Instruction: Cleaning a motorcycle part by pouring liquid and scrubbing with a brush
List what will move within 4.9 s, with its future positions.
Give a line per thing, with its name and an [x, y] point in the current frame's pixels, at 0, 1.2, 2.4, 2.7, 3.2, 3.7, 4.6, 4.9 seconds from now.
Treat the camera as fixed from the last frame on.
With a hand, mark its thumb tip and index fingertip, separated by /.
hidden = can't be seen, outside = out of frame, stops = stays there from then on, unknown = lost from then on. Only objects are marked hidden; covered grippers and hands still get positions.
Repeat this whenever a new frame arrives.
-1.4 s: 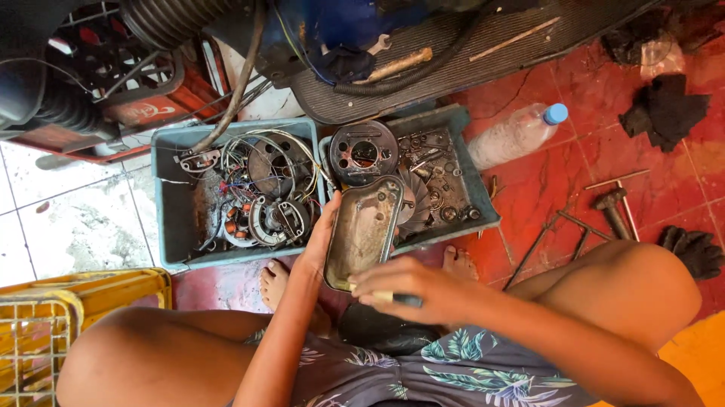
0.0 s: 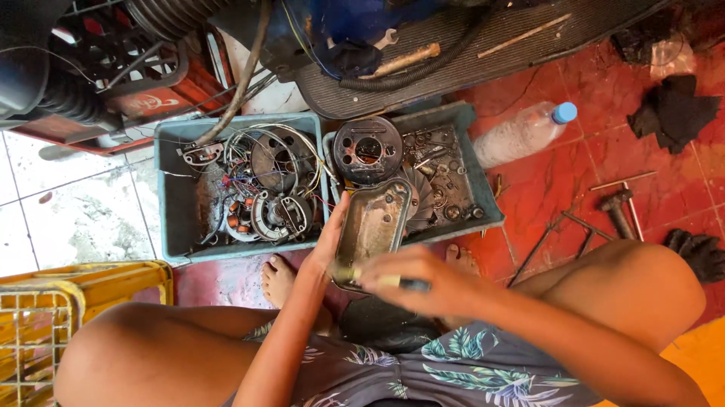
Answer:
paintbrush with black-tipped handle: [383, 280] [375, 293] [398, 241] [393, 246] [401, 221] [397, 246] [389, 270] [408, 232]
left hand: [344, 195]/[372, 201] [335, 187]/[359, 199] [368, 192]/[389, 205] [358, 183]/[375, 194] [366, 198]/[373, 197] [379, 201]/[390, 193] [371, 192]/[379, 182] [367, 193]/[377, 179]
right hand: [375, 290]/[359, 291] [363, 301]/[348, 301] [397, 241]/[379, 236] [392, 246]/[374, 238] [399, 230]/[387, 217] [397, 257]/[387, 251] [384, 274]/[375, 278] [399, 238]/[388, 242]

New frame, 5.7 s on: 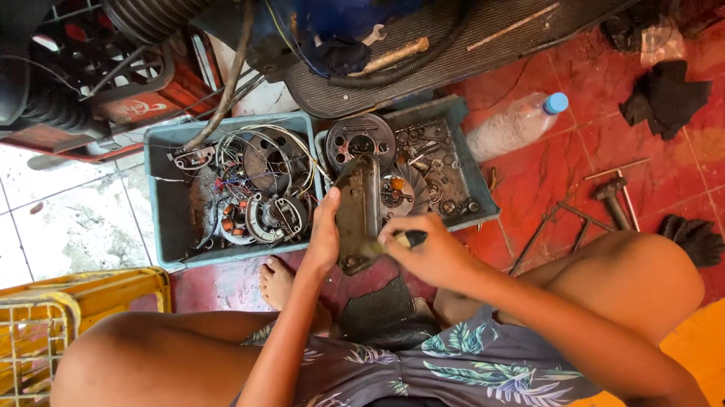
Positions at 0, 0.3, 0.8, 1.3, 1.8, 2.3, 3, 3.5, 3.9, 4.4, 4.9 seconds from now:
olive-gold metal cover: [358, 215] [356, 216] [358, 219] [353, 218] [357, 224] [361, 233] [354, 226] [354, 228] [362, 228] [365, 234] [370, 234]
paintbrush with black-tipped handle: [395, 241] [396, 226] [393, 241] [387, 251] [389, 266] [395, 258] [389, 275] [388, 276] [383, 270] [394, 249] [404, 230]
left hand: [333, 192]/[347, 189] [332, 190]/[351, 190] [325, 188]/[344, 190] [323, 185]/[354, 185] [325, 185]/[359, 191] [333, 193]/[366, 198] [318, 191]/[359, 198] [329, 189]/[360, 197] [337, 196]/[344, 200] [353, 200]/[359, 198] [364, 199]/[363, 192]
right hand: [382, 248]/[375, 248] [387, 225]/[379, 223] [375, 244]/[364, 245] [377, 254]/[367, 253] [377, 279]/[368, 281] [387, 270]/[372, 271] [377, 290]/[361, 286] [384, 280]/[368, 280] [383, 278]/[368, 277] [385, 259]/[370, 258] [398, 240]/[382, 238]

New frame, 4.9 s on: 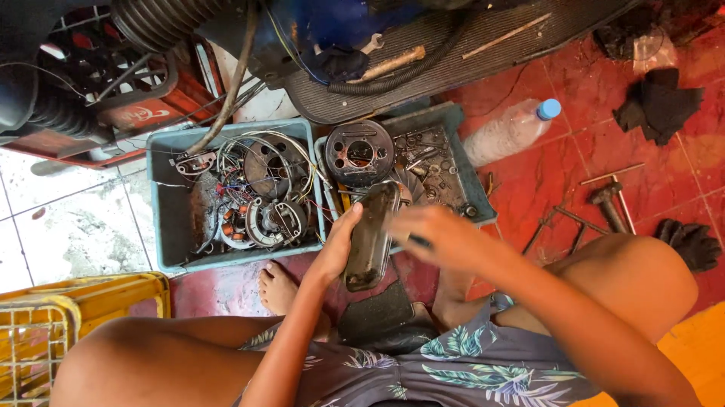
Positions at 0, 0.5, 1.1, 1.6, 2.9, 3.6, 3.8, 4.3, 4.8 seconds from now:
olive-gold metal cover: [370, 236] [367, 235] [357, 229] [355, 227] [388, 188] [377, 208] [377, 207] [372, 218] [364, 210]
paintbrush with black-tipped handle: [403, 232] [406, 227] [385, 254] [387, 245] [435, 217] [450, 172] [395, 242] [396, 269] [409, 237]
left hand: [364, 202]/[363, 195] [366, 194]/[373, 198] [331, 192]/[362, 201] [327, 194]/[357, 201] [417, 224]/[368, 162] [355, 181]/[371, 211] [350, 194]/[369, 203] [357, 197]/[377, 207] [356, 194]/[371, 213]
right hand: [398, 242]/[382, 239] [398, 234]/[386, 236] [375, 262]/[361, 261] [375, 253]/[365, 249] [404, 184]/[408, 198] [465, 171]/[435, 164] [385, 252]/[375, 242] [390, 277]/[377, 274] [401, 249]/[384, 240]

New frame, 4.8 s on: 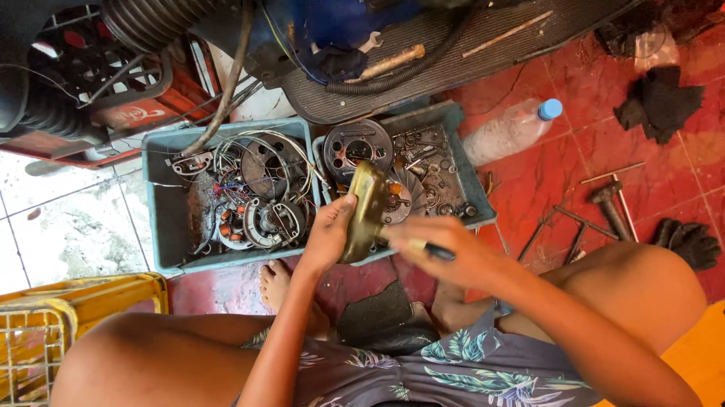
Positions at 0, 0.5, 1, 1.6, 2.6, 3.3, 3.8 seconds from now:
olive-gold metal cover: [362, 213] [356, 211] [352, 210] [348, 219] [360, 236] stops
paintbrush with black-tipped handle: [408, 241] [423, 196] [418, 200] [394, 242] [414, 219] [404, 244] [392, 286]
left hand: [354, 196]/[370, 215] [346, 198]/[359, 224] [336, 195]/[355, 224] [321, 192]/[344, 197] [362, 206]/[374, 238] [344, 198]/[361, 225] [344, 186]/[364, 203]
right hand: [400, 253]/[383, 245] [416, 196]/[401, 184] [410, 202]/[396, 186] [390, 247]/[373, 238] [408, 229]/[392, 217] [396, 262]/[388, 248] [385, 298]/[370, 297]

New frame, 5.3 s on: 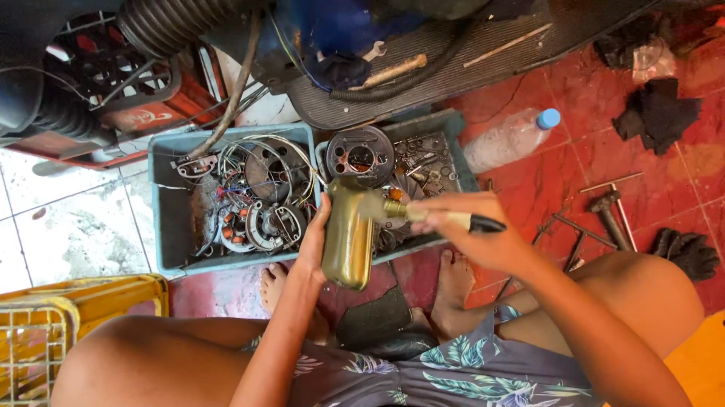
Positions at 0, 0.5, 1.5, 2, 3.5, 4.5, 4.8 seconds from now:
olive-gold metal cover: [349, 234] [342, 227] [326, 215] [323, 208] [325, 209] [332, 212] [369, 235]
paintbrush with black-tipped handle: [432, 216] [421, 259] [407, 272] [416, 259] [407, 278] [421, 261] [437, 212]
left hand: [330, 198]/[347, 200] [320, 195]/[335, 195] [289, 190]/[319, 192] [281, 190]/[318, 190] [286, 197]/[309, 189] [290, 194]/[320, 192] [345, 195]/[358, 214]
right hand: [430, 224]/[409, 210] [417, 258]/[403, 267] [402, 279]/[381, 276] [411, 271]/[390, 260] [396, 284]/[384, 267] [410, 272]/[407, 271] [444, 217]/[426, 203]

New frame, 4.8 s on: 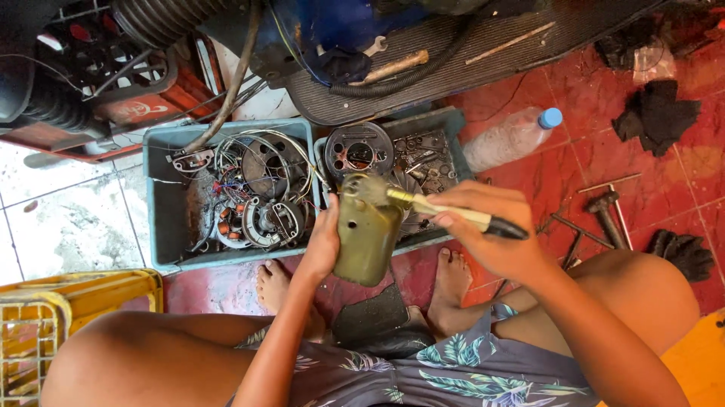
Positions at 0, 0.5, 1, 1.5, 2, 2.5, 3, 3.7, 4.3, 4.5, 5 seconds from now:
olive-gold metal cover: [366, 233] [368, 237] [372, 236] [373, 236] [372, 240] [369, 243] [368, 248] [362, 253] [362, 270] stops
paintbrush with black-tipped handle: [437, 210] [433, 227] [451, 229] [451, 221] [443, 220] [452, 206] [460, 211] [445, 218] [440, 209] [440, 211] [440, 202]
left hand: [342, 191]/[355, 211] [350, 205]/[372, 239] [355, 215]/[363, 245] [353, 213]/[360, 247] [352, 212]/[357, 249] [364, 199]/[369, 228] [348, 210]/[350, 229] [352, 209]/[366, 229] [358, 221]/[375, 244] [351, 221]/[376, 232] [356, 217]/[385, 235]
right hand: [444, 215]/[426, 201] [430, 237]/[415, 224] [443, 230]/[434, 233] [446, 213]/[438, 226] [441, 218]/[426, 220] [442, 205]/[434, 210] [456, 213]/[442, 215] [446, 218]/[433, 220] [441, 202]/[427, 206] [441, 206]/[427, 212] [441, 194]/[426, 201]

